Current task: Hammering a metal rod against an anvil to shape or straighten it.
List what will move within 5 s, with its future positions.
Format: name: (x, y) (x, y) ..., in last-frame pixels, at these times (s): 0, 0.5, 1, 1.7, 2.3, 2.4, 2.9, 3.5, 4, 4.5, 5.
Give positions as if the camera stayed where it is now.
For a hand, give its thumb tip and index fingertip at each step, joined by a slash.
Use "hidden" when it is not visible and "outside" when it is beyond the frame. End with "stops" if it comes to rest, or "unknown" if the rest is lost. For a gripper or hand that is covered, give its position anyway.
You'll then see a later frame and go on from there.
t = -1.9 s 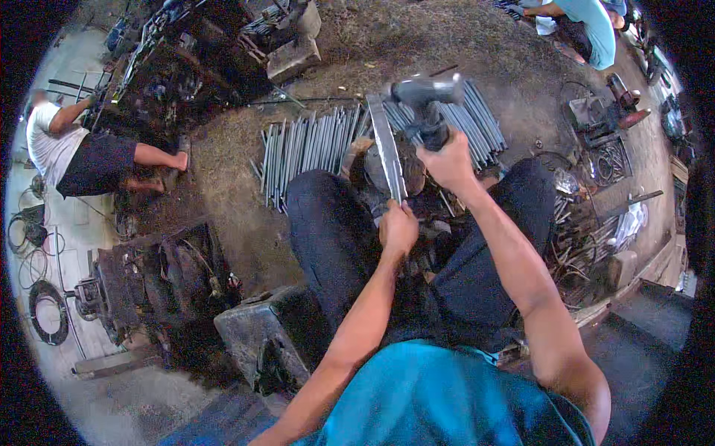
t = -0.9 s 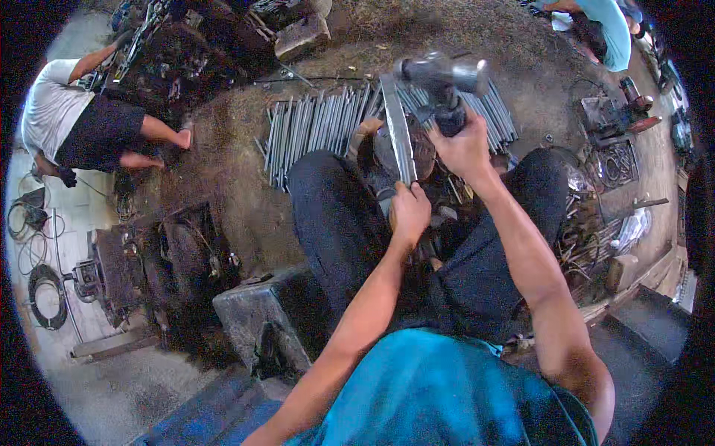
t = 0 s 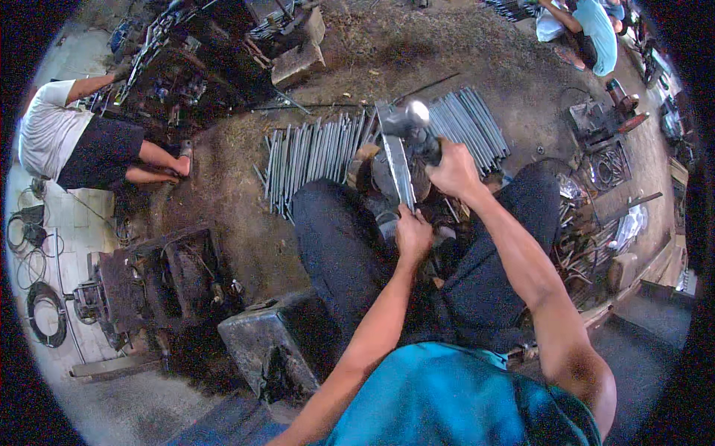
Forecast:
ball-peen hammer: (414, 130) (425, 153) (413, 155) (410, 157) (402, 168) (404, 165) (405, 158) stops
left hand: (419, 212)/(406, 210) (415, 208)/(401, 207) (410, 206)/(402, 209) (406, 206)/(392, 207) (423, 217)/(411, 219) (420, 214)/(409, 217) (405, 210)/(395, 211) (407, 211)/(398, 213) (409, 211)/(400, 215) (410, 211)/(401, 213) (410, 210)/(399, 209)
right hand: (431, 166)/(439, 149) (449, 177)/(454, 167) (444, 181)/(448, 171) (436, 186)/(441, 177) stops

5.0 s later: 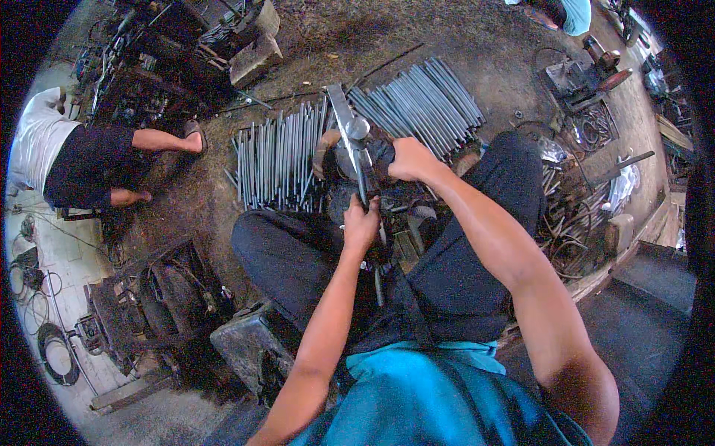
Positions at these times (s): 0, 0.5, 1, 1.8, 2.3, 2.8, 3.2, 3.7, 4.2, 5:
ball-peen hammer: (366, 142) (365, 140) (370, 141) (371, 137) (376, 137) (375, 135) (372, 130) (371, 137) (370, 137) (377, 131)
right hand: (398, 167)/(399, 158) (392, 165)/(392, 148) (388, 158)/(390, 147) (392, 156)/(395, 145) (400, 156)/(401, 145) (395, 157)/(397, 149) (374, 153)/(377, 137) (379, 153)/(377, 138) (375, 154)/(377, 137) (399, 152)/(400, 144)

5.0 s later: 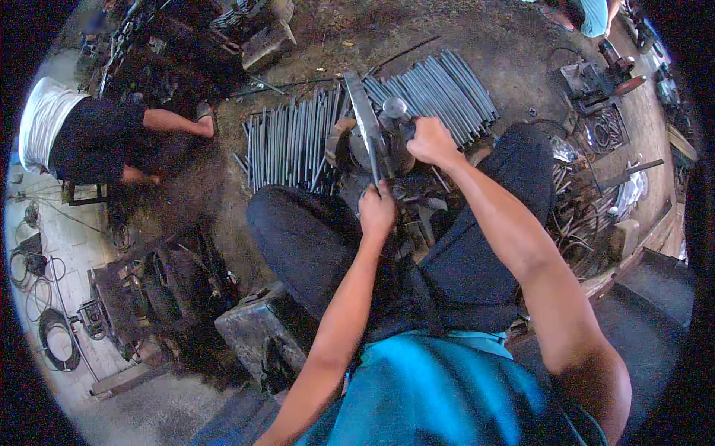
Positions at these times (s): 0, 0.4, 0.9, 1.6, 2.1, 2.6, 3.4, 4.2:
ball-peen hammer: (397, 119) (386, 127) stops
right hand: (418, 142)/(419, 134) (411, 146)/(413, 139) (409, 147)/(414, 140) stops

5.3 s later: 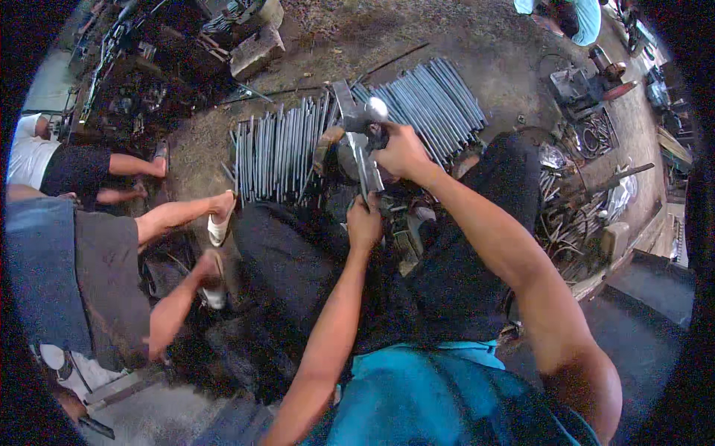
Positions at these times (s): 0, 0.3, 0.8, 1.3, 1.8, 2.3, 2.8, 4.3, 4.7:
ball-peen hammer: (370, 120) (374, 132) (370, 138) (369, 138) (369, 137) (363, 133) (362, 137) (374, 129) (375, 134)
right hand: (382, 154)/(380, 137) (390, 159)/(396, 150) (390, 160)/(395, 151) (389, 162)/(393, 151) (389, 161)/(393, 154) (384, 159)/(387, 152) (386, 160)/(389, 152) (383, 156)/(386, 135) (388, 157)/(392, 142)

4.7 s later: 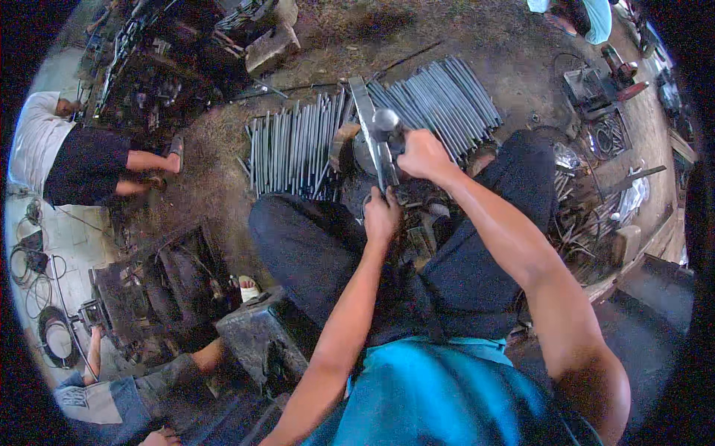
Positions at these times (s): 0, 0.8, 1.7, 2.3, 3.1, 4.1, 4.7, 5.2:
ball-peen hammer: (388, 129) (387, 127) (385, 117) (392, 124) (394, 124) (391, 114) (394, 125) (392, 120)
left hand: (388, 189)/(380, 196) (395, 195)/(380, 193) (390, 194)/(380, 201) (400, 200)/(383, 195) (396, 190)/(386, 194) (391, 190)/(380, 195) (395, 188)/(386, 194) (390, 184)/(390, 198)

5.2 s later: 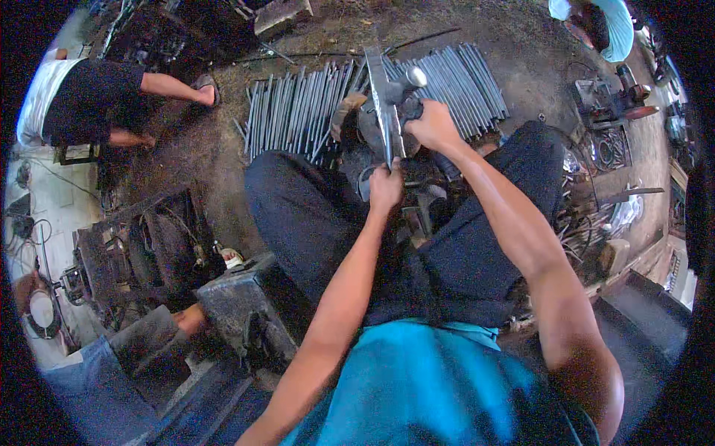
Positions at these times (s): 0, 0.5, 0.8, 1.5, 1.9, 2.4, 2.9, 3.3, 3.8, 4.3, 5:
ball-peen hammer: (408, 91) (409, 79) (408, 90) (409, 93) (399, 99) (414, 85) (415, 92) (417, 79) (439, 65) (434, 58) (424, 68)
left hand: (396, 156)/(393, 170) (393, 153)/(392, 174) (394, 155)/(391, 171) (391, 155)/(390, 169) (391, 152)/(393, 176) (385, 154)/(390, 173) (384, 153)/(392, 179) (380, 153)/(392, 180) (397, 158)/(391, 170) stops
right hand: (411, 124)/(417, 111) (409, 115)/(414, 96) (412, 123)/(416, 108) (415, 122)/(422, 109) (411, 125)/(414, 107) (414, 116)/(423, 102) (411, 118)/(416, 101) (413, 113)/(422, 95) (417, 98)/(424, 85) (416, 94)/(427, 73) (412, 99)/(411, 81)

